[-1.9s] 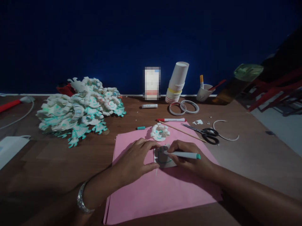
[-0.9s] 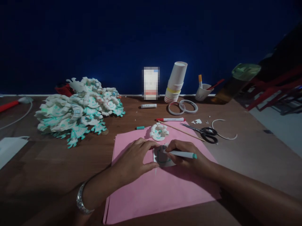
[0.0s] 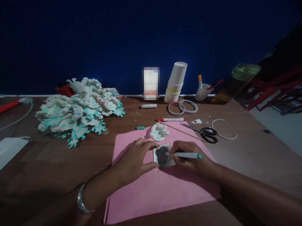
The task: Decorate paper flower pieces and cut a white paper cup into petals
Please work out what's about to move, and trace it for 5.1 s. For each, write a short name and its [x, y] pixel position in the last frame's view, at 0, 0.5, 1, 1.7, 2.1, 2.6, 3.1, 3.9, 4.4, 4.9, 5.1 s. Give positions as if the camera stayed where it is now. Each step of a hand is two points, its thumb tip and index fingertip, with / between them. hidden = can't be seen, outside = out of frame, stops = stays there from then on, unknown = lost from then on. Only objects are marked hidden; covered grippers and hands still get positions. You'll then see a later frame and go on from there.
white marker with green end: [185, 155] [189, 152] [186, 154] [191, 148] [190, 150] [190, 151] stops
left hand: [157, 165]/[160, 148] [156, 165]/[161, 148] [157, 165]/[161, 148] [159, 164]/[167, 160] stops
right hand: [172, 156]/[173, 158] [174, 152]/[176, 156] [173, 156]/[173, 157] [178, 147]/[181, 151] [176, 150]/[178, 153] [177, 152]/[177, 153] stops

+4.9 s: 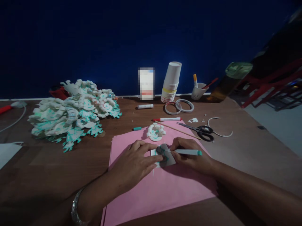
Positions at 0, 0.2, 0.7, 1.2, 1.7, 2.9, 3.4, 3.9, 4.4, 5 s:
white marker with green end: [186, 152] [187, 152] [188, 151] [189, 152] [188, 152] [187, 150] [185, 150] [185, 150] [190, 142] [179, 152]
left hand: [156, 164]/[164, 159] [156, 165]/[164, 159] [156, 165]/[164, 159] [156, 165]/[164, 159] [156, 164]/[164, 159] [156, 165]/[164, 159] [156, 165]/[164, 159] [155, 164]/[164, 159] [156, 164]/[164, 159] [153, 165]/[158, 152]
right hand: [172, 153]/[174, 154] [172, 153]/[174, 154] [175, 155]/[178, 156] [177, 156]/[180, 157] [175, 156]/[177, 157] [174, 156]/[176, 156] [172, 154]/[176, 155] [172, 154]/[174, 155] [176, 141]/[179, 146] [165, 152]/[168, 151]

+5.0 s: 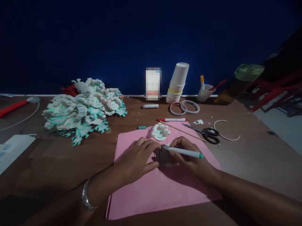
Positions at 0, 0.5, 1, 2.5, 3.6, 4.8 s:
white marker with green end: [184, 152] [182, 156] [181, 158] stops
right hand: [170, 151]/[172, 151] [168, 156]/[172, 157] [168, 156]/[171, 158] [165, 158]/[168, 159] [165, 162]/[168, 161] [166, 161]/[169, 161]

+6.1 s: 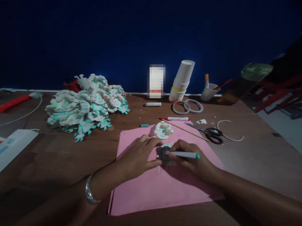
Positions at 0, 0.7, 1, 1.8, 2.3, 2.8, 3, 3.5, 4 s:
white marker with green end: [184, 154] [184, 155] [184, 155] [187, 154] [186, 158] [185, 158] [186, 158] [188, 158] [191, 156]
right hand: [170, 154]/[173, 156] [170, 154]/[173, 156] [170, 154]/[174, 156] [173, 154]/[178, 157] [173, 159]/[176, 160] [173, 160]/[176, 161] [173, 160]/[176, 161] [175, 159]/[178, 161] [177, 158]/[182, 159]

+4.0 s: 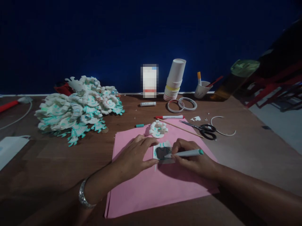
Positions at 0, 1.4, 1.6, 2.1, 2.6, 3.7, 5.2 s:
white marker with green end: [185, 154] [188, 152] [189, 151] [189, 152] [192, 143] [183, 158] [184, 159]
left hand: [155, 161]/[160, 144] [158, 162]/[163, 153] [158, 162]/[163, 153] [158, 162]/[163, 153] [159, 162]/[164, 152] stops
right hand: [172, 157]/[176, 158] [174, 157]/[180, 158] [174, 155]/[180, 156] [175, 156]/[180, 157] [179, 143]/[183, 148] [173, 162]/[173, 162] [175, 164]/[174, 163]

